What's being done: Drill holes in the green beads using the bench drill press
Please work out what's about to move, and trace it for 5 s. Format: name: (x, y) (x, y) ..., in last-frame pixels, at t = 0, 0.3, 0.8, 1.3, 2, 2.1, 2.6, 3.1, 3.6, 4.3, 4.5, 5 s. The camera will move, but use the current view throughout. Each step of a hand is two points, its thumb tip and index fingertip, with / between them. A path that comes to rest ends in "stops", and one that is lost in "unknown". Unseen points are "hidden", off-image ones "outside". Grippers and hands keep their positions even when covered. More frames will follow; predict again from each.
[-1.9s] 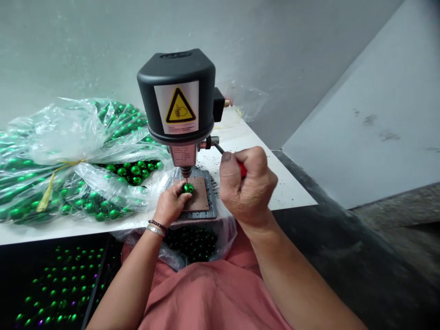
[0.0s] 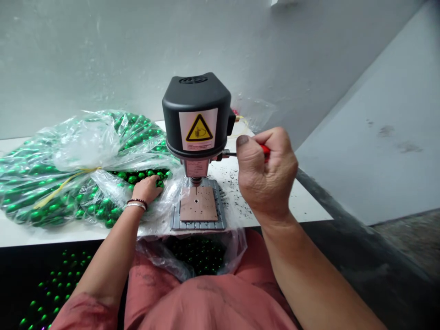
drill press lever with red knob: (264, 151) (265, 154) (263, 157) (264, 159) (262, 161) (262, 162) (262, 164) (262, 164) (263, 165) (262, 165) (262, 165) (266, 151)
shiny green bead: hidden (166, 186) (183, 212) (183, 212) (183, 214) (184, 217) (184, 219) (184, 222) (160, 227) (182, 221) (187, 209) (192, 198)
shiny green bead: hidden (155, 194) (171, 220) (172, 224) (171, 227) (173, 231) (175, 233) (176, 238) (154, 247) hidden hidden hidden
left hand: (161, 187)/(160, 178) (169, 192)/(165, 179) (184, 220)/(183, 201) (188, 221)/(180, 202) (184, 220)/(180, 206) (178, 217)/(179, 208) (181, 223)/(183, 215) (181, 227)/(181, 216) (151, 230)/(157, 224) (191, 225)/(188, 214) (194, 215)/(184, 204) (195, 204)/(190, 193)
right hand: (244, 137)/(248, 153) (242, 141)/(248, 156) (242, 143)/(247, 158) (242, 145)/(248, 160) (241, 148)/(249, 164) (239, 149)/(250, 164) (240, 151)/(248, 165) (239, 152)/(248, 165) (239, 153)/(247, 165) (242, 152)/(245, 162) (243, 155)/(247, 163) (245, 135)/(253, 151)

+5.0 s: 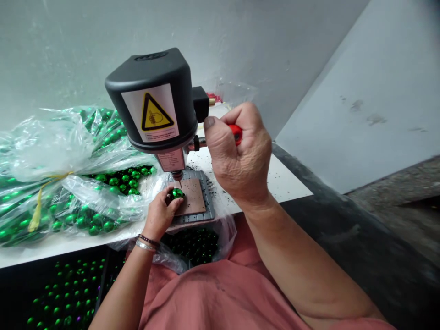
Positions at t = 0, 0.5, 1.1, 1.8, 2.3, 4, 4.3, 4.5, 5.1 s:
drill press lever with red knob: (234, 134) (234, 131) (234, 149) (233, 149) (232, 160) stops
left hand: (180, 199)/(176, 188) (186, 197)/(182, 186) (186, 197)/(182, 185) (185, 202)/(183, 193) (184, 201)/(180, 191) (189, 199)/(186, 191) unknown
right hand: (209, 118)/(222, 137) (209, 116)/(222, 137) (209, 137)/(220, 151) (208, 139)/(219, 151) (207, 153)/(220, 161) (208, 158)/(217, 163) (207, 157)/(217, 163) (207, 158)/(218, 162) (210, 155)/(218, 164)

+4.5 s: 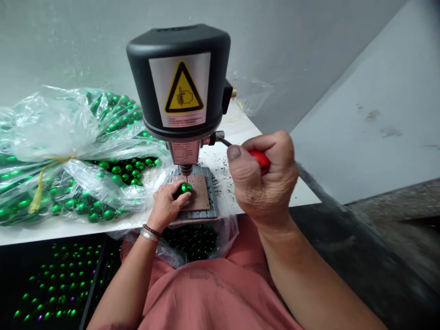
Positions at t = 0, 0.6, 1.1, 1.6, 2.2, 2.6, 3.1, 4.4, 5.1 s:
drill press lever with red knob: (259, 161) (258, 161) (259, 160) (259, 160) (259, 159) (256, 167) (241, 186) (267, 127) (269, 122)
right hand: (230, 152)/(240, 158) (236, 148)/(241, 160) (235, 148)/(242, 159) (236, 148)/(242, 157) (235, 148)/(243, 158) (230, 157)/(240, 164) (224, 177)/(230, 176) (236, 108)/(247, 128) (240, 100)/(252, 125)

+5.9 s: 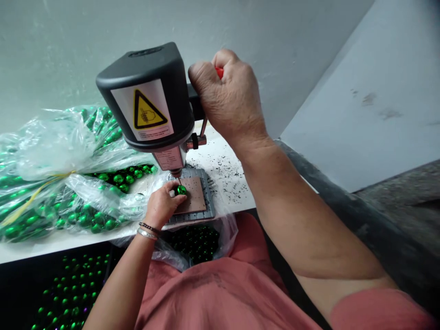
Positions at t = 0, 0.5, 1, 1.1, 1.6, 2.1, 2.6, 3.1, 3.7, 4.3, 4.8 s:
drill press lever with red knob: (219, 73) (229, 149) (229, 170) (228, 172) (223, 186) (228, 107) (224, 85) (218, 71) (220, 72) (231, 148) (227, 177)
shiny green bead: (181, 191) (184, 190) (184, 191) (184, 191) (184, 191) (186, 220) hidden hidden hidden hidden hidden
shiny green bead: hidden hidden hidden hidden hidden hidden (165, 213) (173, 195) (183, 191) stops
left hand: (184, 195)/(179, 185) (187, 196)/(183, 191) (187, 196)/(183, 194) (187, 196)/(183, 194) (187, 196)/(182, 194) (191, 225)/(188, 216) (173, 218)/(170, 205) (178, 200)/(175, 192) (185, 195)/(183, 186) stops
right hand: (198, 61)/(218, 84) (208, 135)/(218, 147) (210, 158)/(217, 166) (211, 162)/(217, 168) (210, 180)/(212, 177) (205, 93)/(219, 112) (201, 79)/(217, 99) (199, 64)/(218, 83) (199, 60)/(218, 82) (212, 132)/(219, 144) (212, 171)/(213, 169)

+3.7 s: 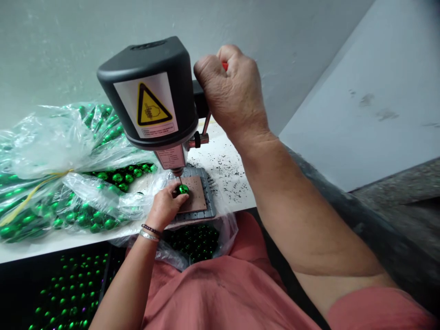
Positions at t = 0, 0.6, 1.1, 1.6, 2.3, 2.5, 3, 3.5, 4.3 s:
drill press lever with red knob: (224, 67) (236, 146) (231, 176) (232, 176) (237, 118) (236, 117) (238, 122) (236, 126) (224, 64)
shiny green bead: (183, 190) (184, 190) (184, 189) (184, 189) (185, 240) hidden hidden hidden hidden
shiny green bead: hidden hidden hidden hidden hidden hidden hidden (161, 197) (178, 192)
left hand: (185, 194)/(183, 185) (186, 195)/(184, 185) (187, 195)/(185, 186) (186, 196)/(185, 186) (181, 226)/(179, 207) (139, 184)/(141, 178) (142, 180)/(137, 173) (161, 195)/(163, 194) (179, 195)/(177, 188)
right hand: (203, 54)/(222, 77) (216, 129)/(223, 142) (215, 169)/(216, 168) (215, 166)/(217, 167) (209, 103)/(220, 119) (210, 105)/(218, 120) (211, 110)/(220, 125) (210, 114)/(222, 128) (205, 52)/(223, 77)

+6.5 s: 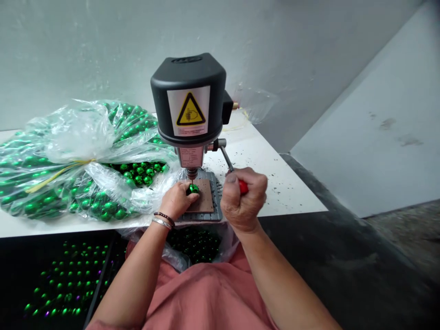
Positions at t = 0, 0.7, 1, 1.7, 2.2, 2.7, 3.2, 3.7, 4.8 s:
drill press lever with red knob: (242, 187) (262, 117) (261, 116) (257, 82) (255, 80) (259, 89) (251, 170) (245, 183) (231, 87)
shiny green bead: hidden hidden (175, 203) (185, 191) (189, 188) (193, 189) (194, 190) (194, 191) hidden
left hand: (197, 195)/(193, 192) (197, 235)/(195, 217) (179, 196)/(180, 194) (192, 193)/(185, 184) (193, 193)/(190, 183) (197, 195)/(195, 184) (198, 195)/(197, 184) (197, 196)/(196, 186) (155, 175)/(152, 167)
right hand: (228, 181)/(232, 178) (242, 100)/(249, 120) (241, 100)/(250, 120) (239, 73)/(254, 93) (236, 69)/(252, 90) (241, 80)/(255, 100) (236, 161)/(241, 168) (230, 175)/(235, 174) (222, 49)/(235, 97)

